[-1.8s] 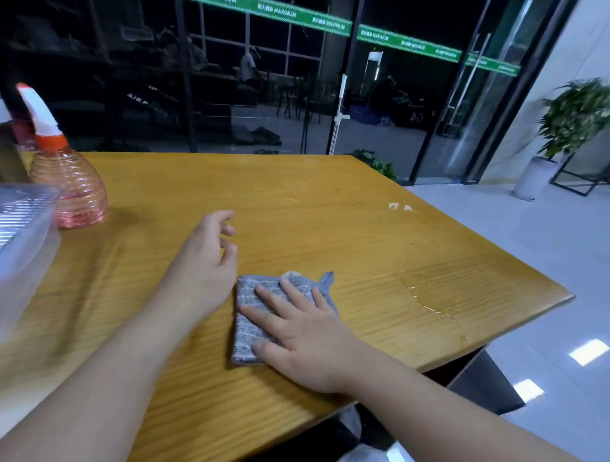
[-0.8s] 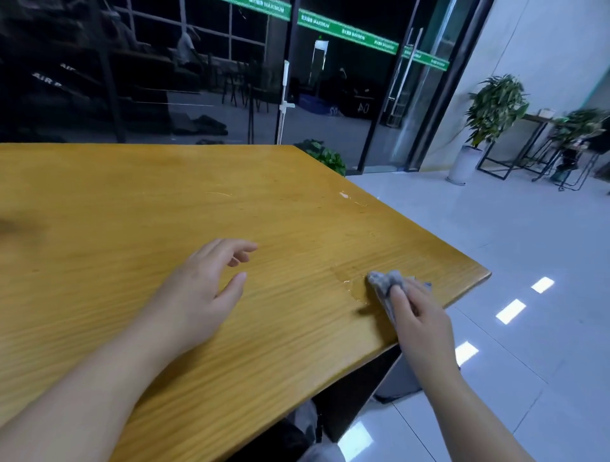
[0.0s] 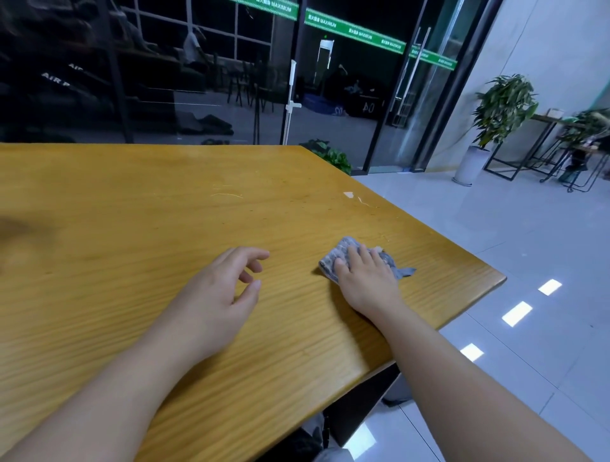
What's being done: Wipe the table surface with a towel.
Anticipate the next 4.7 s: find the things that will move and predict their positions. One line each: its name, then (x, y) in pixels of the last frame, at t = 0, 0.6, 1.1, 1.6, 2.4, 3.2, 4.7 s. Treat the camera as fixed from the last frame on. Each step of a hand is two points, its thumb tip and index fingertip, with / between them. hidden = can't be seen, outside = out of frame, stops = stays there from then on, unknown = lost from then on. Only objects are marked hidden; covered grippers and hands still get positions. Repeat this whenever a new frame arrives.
gray towel: (355, 259) (351, 296) (360, 255) (270, 240) (379, 264) (381, 229) (394, 214)
left hand: (260, 280)/(274, 256) (260, 283)/(275, 277) (233, 267)/(246, 255) (212, 257)/(206, 231) (264, 289)/(275, 262) (264, 275)/(278, 269) (288, 243)/(301, 239)
right hand: (340, 259)/(348, 257) (338, 307)/(331, 275) (340, 256)/(342, 238) (252, 243)/(252, 226) (368, 270)/(359, 251) (372, 228)/(373, 217) (391, 208)/(389, 202)

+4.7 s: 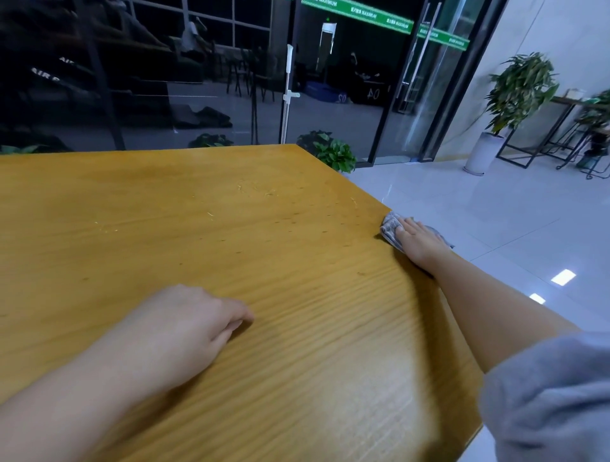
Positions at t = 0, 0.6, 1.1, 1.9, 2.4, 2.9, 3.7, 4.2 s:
gray towel: (405, 233) (346, 217) (293, 239) (398, 236) (386, 217) (351, 198) (226, 219) (210, 272)
left hand: (257, 305)/(279, 293) (250, 300)/(273, 284) (238, 316)/(263, 291) (238, 286)/(261, 270) (244, 281)/(246, 294) (227, 286)/(240, 279) (235, 295)/(244, 257) (128, 338)/(139, 298)
right hand: (402, 228)/(399, 217) (346, 211)/(341, 215) (273, 244)/(275, 223) (386, 230)/(398, 221) (376, 210)/(382, 207) (352, 193)/(350, 193) (224, 212)/(220, 205) (201, 283)/(190, 255)

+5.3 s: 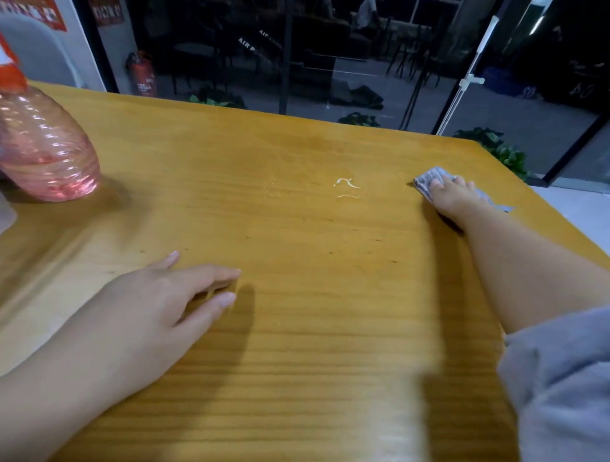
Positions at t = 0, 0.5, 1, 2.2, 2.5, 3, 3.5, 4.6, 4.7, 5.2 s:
gray towel: (446, 188) (410, 170) (367, 168) (259, 170) (246, 174) (232, 209) (364, 236) (297, 216) (340, 203) (345, 164)
right hand: (437, 181)/(443, 176) (407, 162)/(405, 167) (359, 162)/(362, 158) (249, 165)/(250, 153) (236, 172)/(235, 158) (220, 211)/(213, 188) (356, 242)/(343, 217) (293, 230)/(282, 202) (331, 213)/(325, 189) (335, 159)/(340, 157)

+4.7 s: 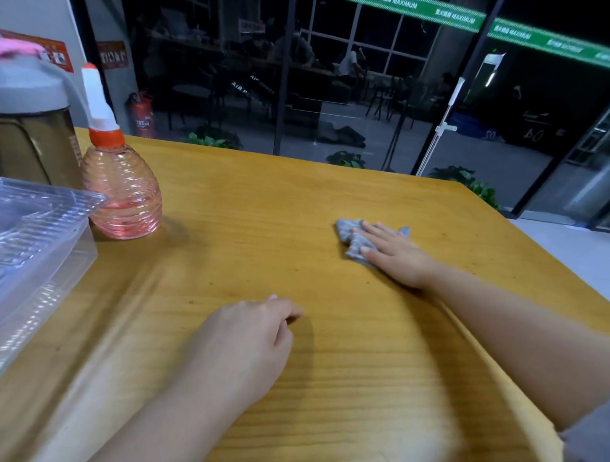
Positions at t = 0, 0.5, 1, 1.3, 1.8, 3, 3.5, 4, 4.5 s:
gray towel: (367, 239) (360, 204) (310, 206) (288, 235) (372, 377) (386, 383) (395, 260) (372, 228) (334, 288)
left hand: (287, 306)/(311, 288) (286, 297)/(305, 278) (284, 309)/(306, 291) (284, 312)/(311, 293) (328, 356)/(352, 325) (324, 353)/(345, 341) (308, 338)/(323, 315) (308, 333)/(324, 310) (298, 340)/(321, 309)
right hand: (361, 248)/(352, 227) (353, 200)/(354, 197) (298, 207)/(299, 195) (278, 237)/(272, 220) (360, 389)/(332, 346) (372, 397)/(351, 346) (389, 260)/(386, 242) (361, 226)/(362, 215) (328, 295)/(313, 269)

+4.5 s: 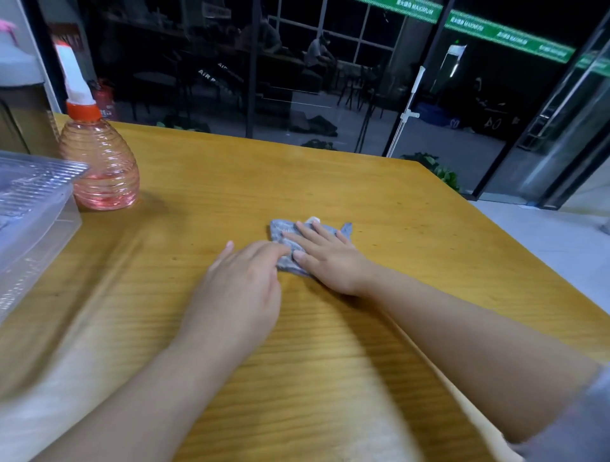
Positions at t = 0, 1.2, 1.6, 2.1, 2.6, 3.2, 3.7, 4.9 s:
gray towel: (301, 245) (269, 205) (211, 250) (149, 378) (279, 406) outside (416, 370) (443, 233)
left hand: (269, 277)/(287, 254) (248, 254)/(263, 221) (121, 210)/(136, 161) (75, 255)/(106, 206) (115, 270)/(145, 234) (163, 255)/(191, 227) (359, 289)/(367, 274) (342, 281)/(328, 279)
right hand: (296, 250)/(283, 231) (252, 217)/(251, 197) (177, 261)/(172, 235) (106, 417)/(84, 367) (263, 454)/(232, 387) outside/(151, 420) (387, 394)/(376, 327) (426, 228)/(433, 218)

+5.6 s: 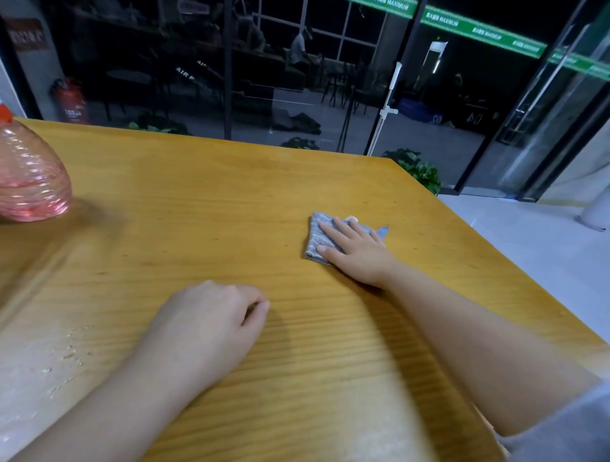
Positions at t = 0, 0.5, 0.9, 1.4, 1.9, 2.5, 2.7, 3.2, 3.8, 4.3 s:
gray towel: (335, 238) (404, 272) (437, 257) (436, 232) (351, 211) (264, 248) (297, 285) (347, 228) (322, 200) (254, 192)
left hand: (272, 289)/(271, 289) (265, 293)/(267, 299) (266, 292)/(270, 296) (266, 286)/(268, 293) (269, 282)/(271, 286) (214, 255)/(199, 269) (169, 275)/(150, 283) (97, 307)/(100, 292) (111, 231)/(108, 264) (131, 240)/(138, 267)
right hand: (319, 245)/(319, 222) (395, 282)/(382, 254) (424, 261)/(422, 242) (420, 227)/(427, 220) (332, 206)/(343, 196) (242, 261)/(239, 233) (299, 296)/(278, 268) (339, 231)/(338, 216) (304, 195)/(323, 190) (236, 190)/(252, 180)

